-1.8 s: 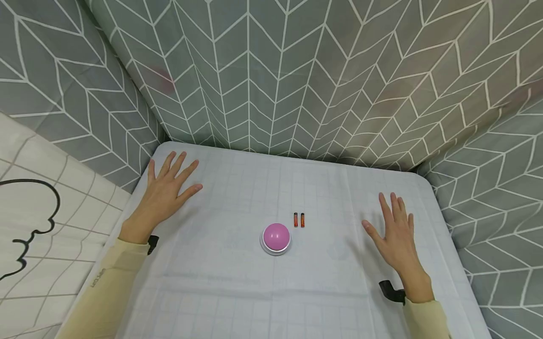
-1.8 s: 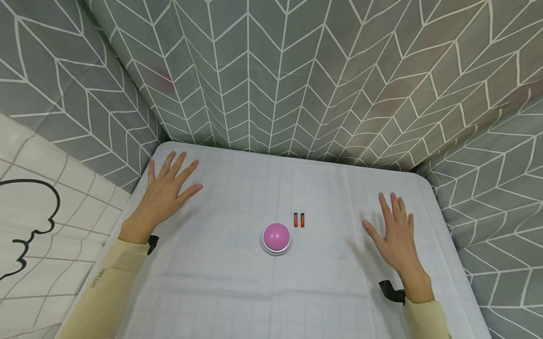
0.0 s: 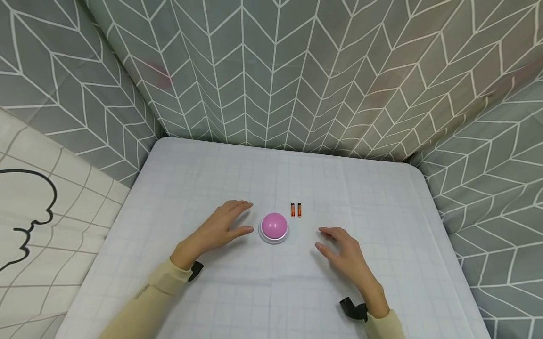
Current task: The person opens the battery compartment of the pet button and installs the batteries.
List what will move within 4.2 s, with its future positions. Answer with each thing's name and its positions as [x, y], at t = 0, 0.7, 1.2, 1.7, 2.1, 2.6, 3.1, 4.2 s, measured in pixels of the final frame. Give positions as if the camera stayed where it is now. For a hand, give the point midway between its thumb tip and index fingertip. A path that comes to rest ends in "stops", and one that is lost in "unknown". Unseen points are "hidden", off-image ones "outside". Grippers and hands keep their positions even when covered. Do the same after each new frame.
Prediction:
left hand: [249, 220] [267, 229] [271, 231] [273, 234] [273, 235] [274, 238] [275, 231] [276, 232]
right hand: [318, 241] [294, 240] [288, 239] [288, 240] [290, 240] [292, 237] stops

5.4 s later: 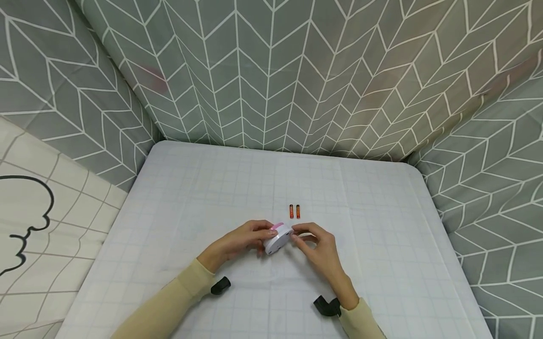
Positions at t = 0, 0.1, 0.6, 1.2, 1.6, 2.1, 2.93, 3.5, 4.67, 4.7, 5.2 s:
right hand: [291, 237] [290, 236] [286, 240] [285, 242] [286, 242] [285, 243] [284, 242] [283, 248] stops

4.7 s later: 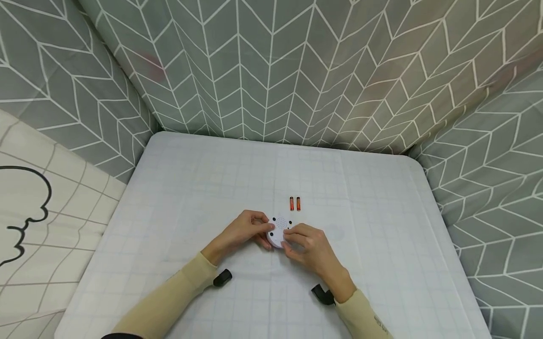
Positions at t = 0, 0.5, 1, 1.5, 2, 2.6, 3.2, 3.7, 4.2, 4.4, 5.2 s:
white battery cover: [281, 236] [281, 236] [280, 235] [280, 236] [280, 233] [280, 237] [280, 234] [281, 236] [282, 240] [283, 241] [306, 229]
right hand: [282, 244] [282, 242] [282, 240] [280, 241] [281, 240] [280, 240] [280, 239] [281, 245] [279, 248] [278, 247] [300, 232]

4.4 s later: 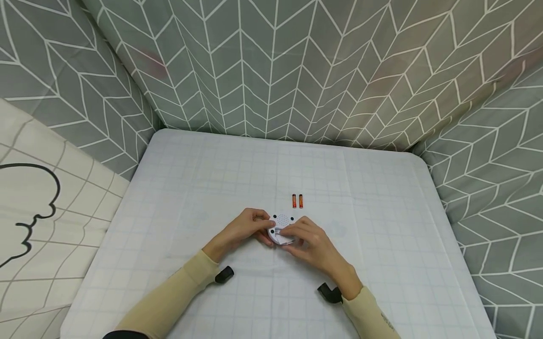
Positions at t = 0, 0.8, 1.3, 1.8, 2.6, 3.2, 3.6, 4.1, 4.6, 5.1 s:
white battery cover: [285, 238] [308, 227] [321, 221] stops
right hand: [281, 244] [302, 230] [315, 225] [318, 224] [318, 223] [314, 206] [304, 201] [298, 202] [300, 202] [304, 204]

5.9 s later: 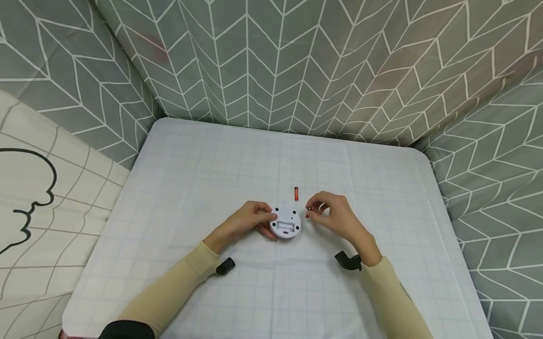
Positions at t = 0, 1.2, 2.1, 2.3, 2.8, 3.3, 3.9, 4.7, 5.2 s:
orange and black battery: [311, 209] [286, 224] stops
right hand: [308, 212] [291, 230] [293, 227] [293, 228] [292, 228] [292, 227] [303, 207] [295, 193] [293, 193]

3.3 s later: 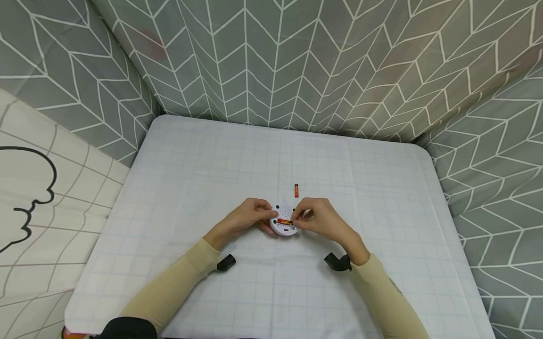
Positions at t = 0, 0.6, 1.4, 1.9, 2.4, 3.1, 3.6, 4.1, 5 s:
orange and black battery: [296, 190] [296, 190] [295, 191] [294, 190] [294, 192] [290, 210] [284, 222] stops
right hand: [292, 224] [303, 204] [295, 190] [292, 190] [293, 193] [289, 212] [281, 225] stops

